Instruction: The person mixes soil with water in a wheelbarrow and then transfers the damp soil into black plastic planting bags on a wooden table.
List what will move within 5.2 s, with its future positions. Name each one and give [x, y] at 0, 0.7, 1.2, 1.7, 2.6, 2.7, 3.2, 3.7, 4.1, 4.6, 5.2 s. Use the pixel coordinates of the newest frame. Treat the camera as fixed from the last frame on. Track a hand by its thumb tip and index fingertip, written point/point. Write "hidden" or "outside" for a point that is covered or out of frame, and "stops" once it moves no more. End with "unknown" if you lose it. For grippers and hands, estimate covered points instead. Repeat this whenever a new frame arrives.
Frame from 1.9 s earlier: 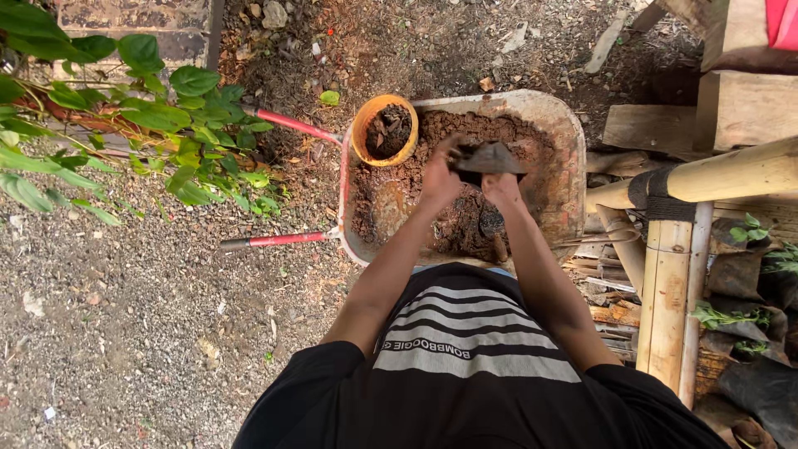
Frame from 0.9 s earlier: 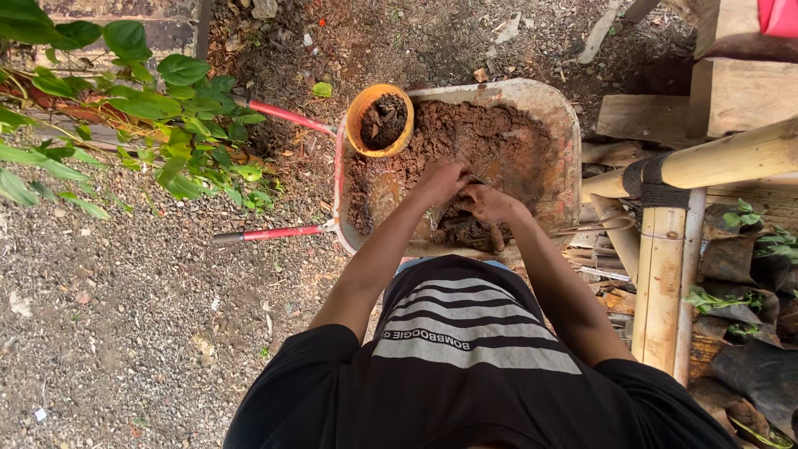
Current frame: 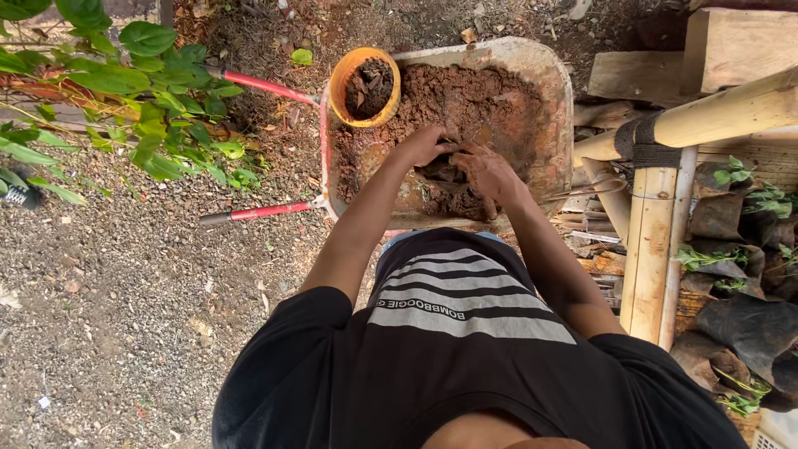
black plastic planting bag: [441, 168] [458, 89] [465, 74] [460, 84] [453, 97] [467, 90] [454, 89] [440, 96] [442, 103] [437, 104] [437, 116]
left hand: [450, 149]/[457, 140] [451, 61]/[443, 47] [448, 52]/[444, 45] [440, 66]/[433, 53] [427, 82]/[403, 71] [452, 109]/[422, 95] [422, 107]/[420, 99] [389, 88]/[384, 69] [401, 81]/[403, 63] [401, 88]/[399, 74] [403, 96]/[404, 81]
right hand: [473, 165]/[450, 157] [482, 132]/[465, 113] [473, 89]/[486, 62] [469, 103]/[474, 84] [491, 116]/[491, 106] [485, 117]/[489, 107] [485, 122]/[477, 112] [495, 128]/[474, 125] [491, 135]/[472, 134] [475, 138]/[466, 144] [476, 145]/[466, 148]

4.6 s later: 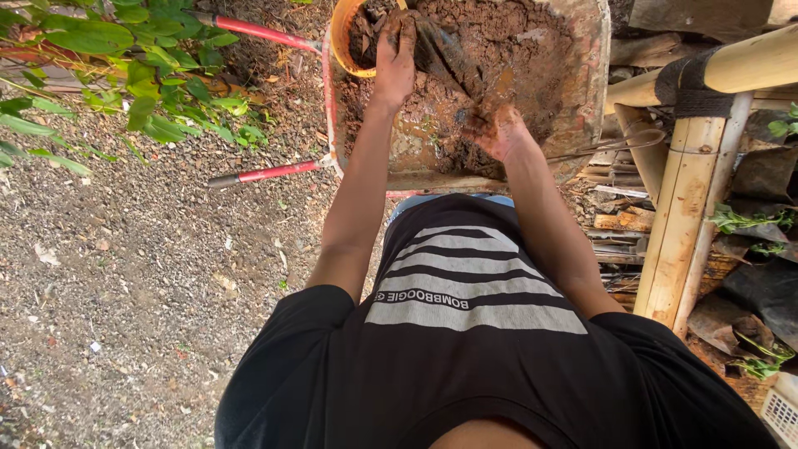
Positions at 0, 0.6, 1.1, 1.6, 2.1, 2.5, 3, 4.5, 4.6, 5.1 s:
black plastic planting bag: [446, 57] [446, 71] [448, 68] [451, 41] [444, 29] [452, 31] [469, 10] [473, 52] [474, 52] [478, 38]
left hand: [404, 40]/[402, 21] [407, 49]/[408, 30] [408, 46]/[407, 34] [408, 19]/outside [417, 7]/outside outside [447, 27]/[428, 14] [422, 33]/[423, 24] [425, 23]/[431, 19] [425, 29]/[429, 20]
right hand: [490, 96]/[479, 104] [491, 104]/[479, 109] [491, 103]/[482, 109] [505, 82]/[488, 86] [494, 71]/[474, 49] [457, 65]/[463, 28] [503, 41]/[512, 25] [525, 57]/[510, 59] [526, 61]/[511, 67] [523, 52]/[510, 49]

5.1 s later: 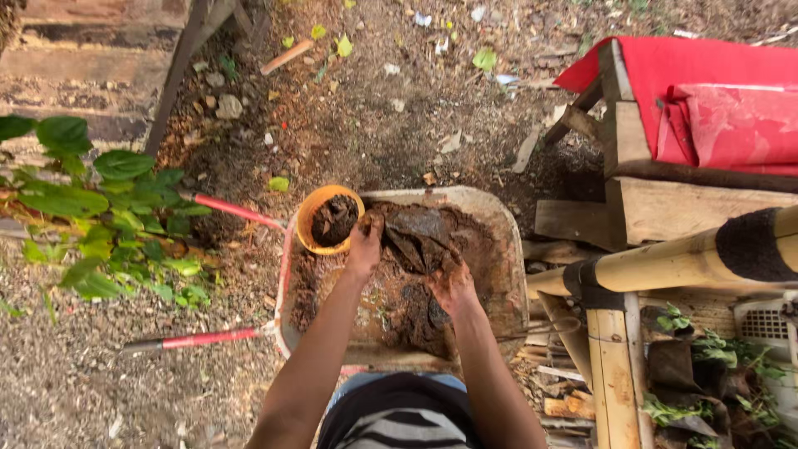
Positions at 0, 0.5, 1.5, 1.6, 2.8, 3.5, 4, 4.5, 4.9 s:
left hand: [375, 226]/[379, 220] [377, 233]/[375, 224] [396, 224]/[395, 214] [399, 225]/[397, 216] [397, 243]/[394, 231] [388, 223]/[392, 215] [394, 234]/[394, 229] [392, 235]/[394, 223] [392, 239]/[398, 223]
right hand: [453, 251]/[443, 247] [449, 262]/[446, 254] [427, 246]/[453, 215] [418, 245]/[435, 208] [439, 238]/[448, 236] [456, 244]/[447, 243] [447, 250]/[447, 244] [444, 245]/[441, 242] [436, 237]/[432, 235]

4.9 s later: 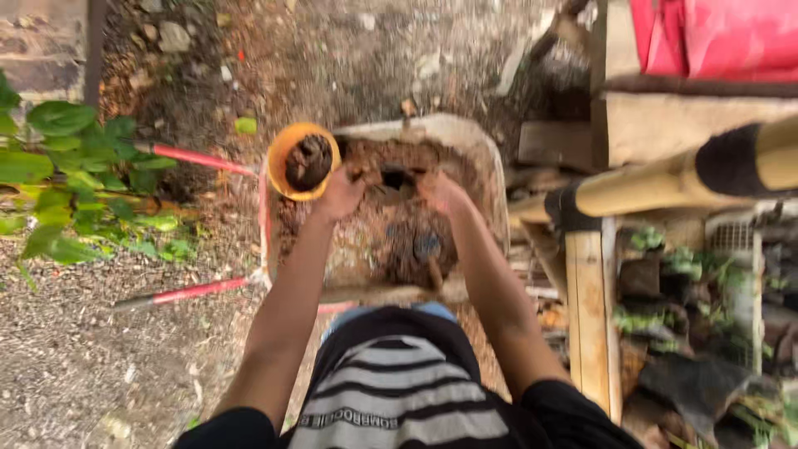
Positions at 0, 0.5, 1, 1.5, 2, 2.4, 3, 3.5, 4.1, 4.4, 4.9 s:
black plastic planting bag: [397, 182] [383, 174] [384, 182] [370, 186] [377, 201] [382, 226] [373, 223] [375, 236] [388, 223] [390, 229] [396, 229]
left hand: [366, 181]/[370, 164] [337, 150]/[349, 146] [343, 173]/[346, 158] [352, 174]/[334, 155] [355, 187]/[352, 181] [356, 218]/[352, 215] [347, 216]/[338, 208] [356, 224]/[352, 222] [379, 214]/[377, 209] [373, 220]/[367, 212] [371, 227]/[372, 224]
right hand: [413, 176]/[409, 174] [405, 172]/[407, 150] [429, 155]/[442, 135] [393, 194]/[393, 186] [405, 199]/[407, 202] [408, 214]/[423, 185] [398, 216]/[403, 207] [398, 234]/[406, 220] [396, 223]/[402, 216] [414, 221]/[413, 219] [421, 224]/[431, 217]

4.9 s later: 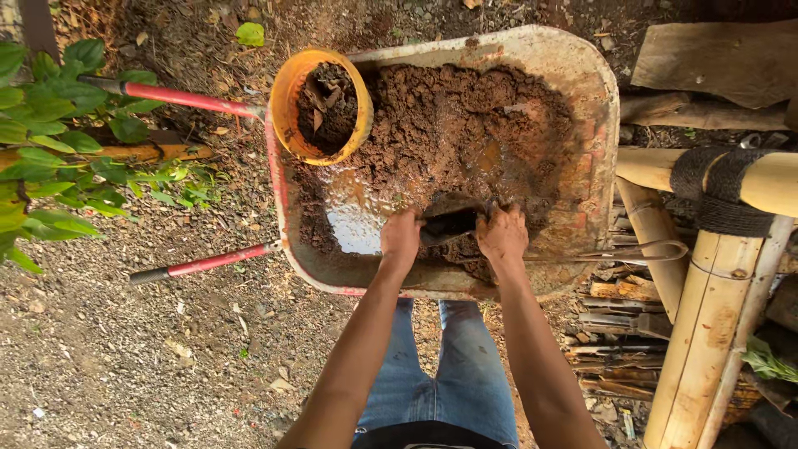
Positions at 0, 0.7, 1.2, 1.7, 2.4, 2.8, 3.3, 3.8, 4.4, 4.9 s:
black plastic planting bag: [449, 223] [441, 232] [435, 229] [427, 225] [439, 198] [444, 197] [445, 219] [435, 217] [448, 214] [448, 202]
left hand: [414, 222]/[415, 216] [393, 231]/[396, 218] [417, 236]/[415, 235] [409, 216]/[400, 210] [431, 212]/[406, 195] [408, 199]/[401, 197] [432, 223]/[421, 215] [378, 199]/[396, 193] [419, 186]/[458, 184] [409, 205]/[441, 200]
right hand: [486, 218]/[500, 205] [477, 242]/[489, 227] [441, 241]/[452, 216] [445, 225]/[448, 205] [460, 204]/[457, 198] [473, 217]/[493, 205] [458, 222]/[464, 190] [457, 216]/[451, 185] [467, 199]/[470, 152] [451, 218]/[454, 208]

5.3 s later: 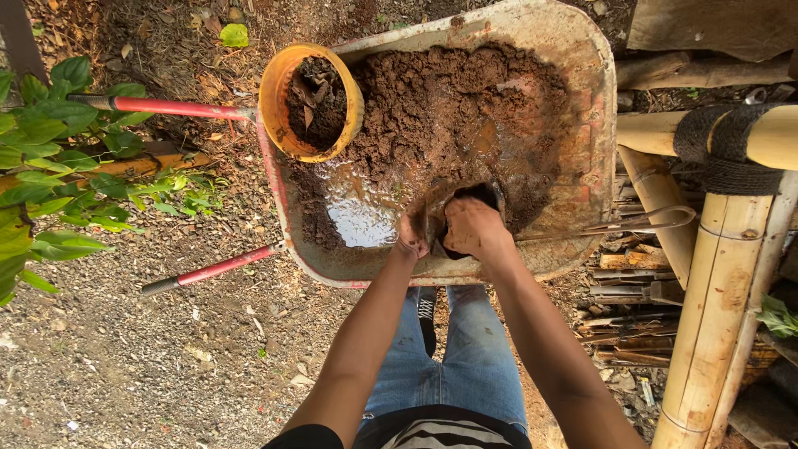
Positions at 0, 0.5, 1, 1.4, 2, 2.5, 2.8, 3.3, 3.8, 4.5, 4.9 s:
black plastic planting bag: [456, 217] [451, 220] [447, 198] [451, 202] [445, 191] [432, 202] [423, 200] [417, 197] [415, 190] [415, 175] [430, 158]
wooden-handled trowel: [498, 215] [498, 215] [498, 215] [498, 215] [498, 215] [498, 215] [498, 215] [486, 172] [474, 122] [477, 150] [520, 166]
left hand: [407, 215]/[438, 188] [414, 213]/[446, 205] [404, 217]/[435, 199] [404, 210]/[441, 183] [400, 212]/[432, 178] [401, 198]/[437, 177] [397, 188]/[434, 174] [396, 179]/[421, 171] [392, 173]/[417, 168] [372, 166]/[414, 151] [376, 161]/[420, 139]
right hand: [449, 239]/[450, 208] [450, 244]/[445, 215] [444, 235]/[425, 220] [443, 256]/[422, 236] [452, 238]/[443, 236] [469, 242]/[463, 221] [499, 235]/[515, 232] [498, 231]/[511, 231] [478, 174]/[493, 177] [493, 205]/[502, 211] [554, 245]/[563, 236]

